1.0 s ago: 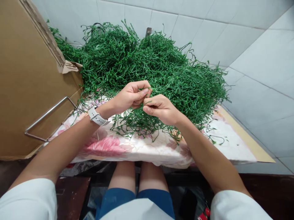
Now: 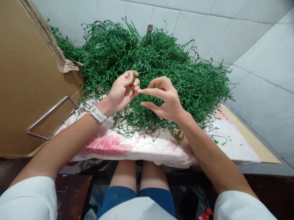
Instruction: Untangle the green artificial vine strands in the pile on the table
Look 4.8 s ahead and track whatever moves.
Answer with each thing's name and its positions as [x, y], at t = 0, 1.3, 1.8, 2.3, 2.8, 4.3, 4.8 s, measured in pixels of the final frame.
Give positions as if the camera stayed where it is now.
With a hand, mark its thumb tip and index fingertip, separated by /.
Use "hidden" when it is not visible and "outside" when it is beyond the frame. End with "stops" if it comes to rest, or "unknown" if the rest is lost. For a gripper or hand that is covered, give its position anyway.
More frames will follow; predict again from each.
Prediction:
small bunch of green vine strands: [134, 78] [149, 83] [130, 73] [132, 77] [143, 88] [141, 79] [133, 70]
left hand: [134, 70]/[136, 75] [149, 84]/[146, 92] [129, 71]/[131, 73] [131, 73]/[135, 76] [142, 80]/[144, 87] [139, 79]/[141, 84] [131, 71]/[133, 76]
right hand: [141, 104]/[139, 93] [171, 76]/[165, 87] [159, 83]/[157, 80] [141, 109]/[137, 97] [149, 93]/[147, 104] [146, 95]/[144, 103] [168, 72]/[164, 88]

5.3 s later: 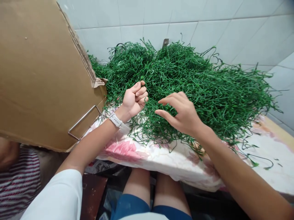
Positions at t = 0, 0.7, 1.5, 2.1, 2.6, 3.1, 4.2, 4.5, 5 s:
small bunch of green vine strands: [143, 84] [158, 90] [135, 74] [142, 80] [144, 79] [132, 74] hidden hidden hidden
left hand: [140, 82]/[143, 84] [158, 88]/[156, 94] [134, 76]/[136, 78] [141, 80]/[144, 84] [143, 81]/[145, 84] [132, 72]/[134, 79] [139, 87]/[137, 94] [140, 89]/[136, 95] [136, 85]/[137, 86]
right hand: [157, 110]/[158, 107] [162, 111]/[169, 115] [198, 91]/[190, 79] [197, 76]/[198, 77] [159, 105]/[159, 104] [158, 119]/[159, 129] [194, 85]/[193, 87] [192, 87]/[190, 88] [185, 88]/[183, 91]

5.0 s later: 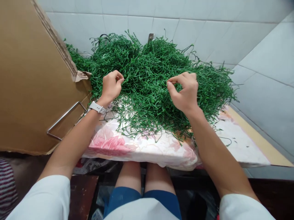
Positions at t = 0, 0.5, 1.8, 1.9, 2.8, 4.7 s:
thin green vine strand: [123, 79] [156, 87] hidden hidden hidden hidden
left hand: [123, 80]/[124, 81] [151, 91]/[150, 88] [117, 86]/[113, 86] [116, 84]/[114, 87] [129, 52]/[124, 60] [114, 66]/[110, 61]
right hand: [169, 83]/[167, 85] [160, 87]/[154, 85] [167, 30]/[167, 34] [157, 34]/[158, 39] [133, 70]/[130, 59] [204, 16]/[187, 37]

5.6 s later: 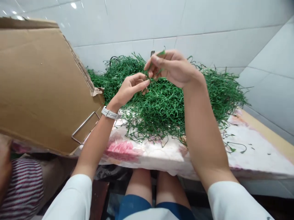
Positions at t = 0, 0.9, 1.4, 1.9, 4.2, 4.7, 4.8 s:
small tangle of green vine strands: [150, 71] [139, 84] [141, 85] [137, 86] [144, 91] [142, 86] [143, 95]
left hand: [150, 81]/[147, 82] [141, 94]/[136, 83] [140, 89]/[129, 81] [135, 93]/[137, 88] [145, 93]/[141, 100] [144, 91]/[139, 100] [145, 95]/[140, 103]
right hand: [150, 59]/[148, 70] [139, 85]/[145, 87] [142, 87]/[146, 85] [135, 85]/[141, 84] [136, 77]/[144, 81] [133, 65]/[144, 70] unknown

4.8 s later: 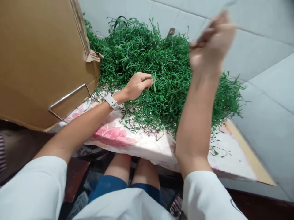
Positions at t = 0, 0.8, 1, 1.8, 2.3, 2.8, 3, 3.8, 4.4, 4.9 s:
small tangle of green vine strands: [153, 79] [153, 75] [152, 79] [150, 78] [150, 79] [149, 76] [149, 78] [144, 76] [151, 74] [146, 74]
left hand: [155, 79]/[146, 88] [157, 80]/[146, 90] [156, 79]/[146, 90] [155, 77]/[148, 92] [156, 74]/[148, 92] [154, 68]/[146, 90] [153, 64]/[146, 89] [147, 59]/[145, 87] [160, 70]/[146, 87] [152, 61]/[150, 85]

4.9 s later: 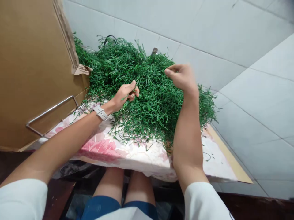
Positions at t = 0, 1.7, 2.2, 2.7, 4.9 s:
small tangle of green vine strands: [135, 88] [139, 92] [141, 96] [140, 94] [123, 95]
left hand: [139, 77]/[139, 97] [139, 88]/[143, 94] [146, 92]/[143, 100] [142, 89]/[146, 92] [126, 77]/[134, 84]
right hand: [167, 71]/[168, 75] [152, 69]/[157, 76] unknown

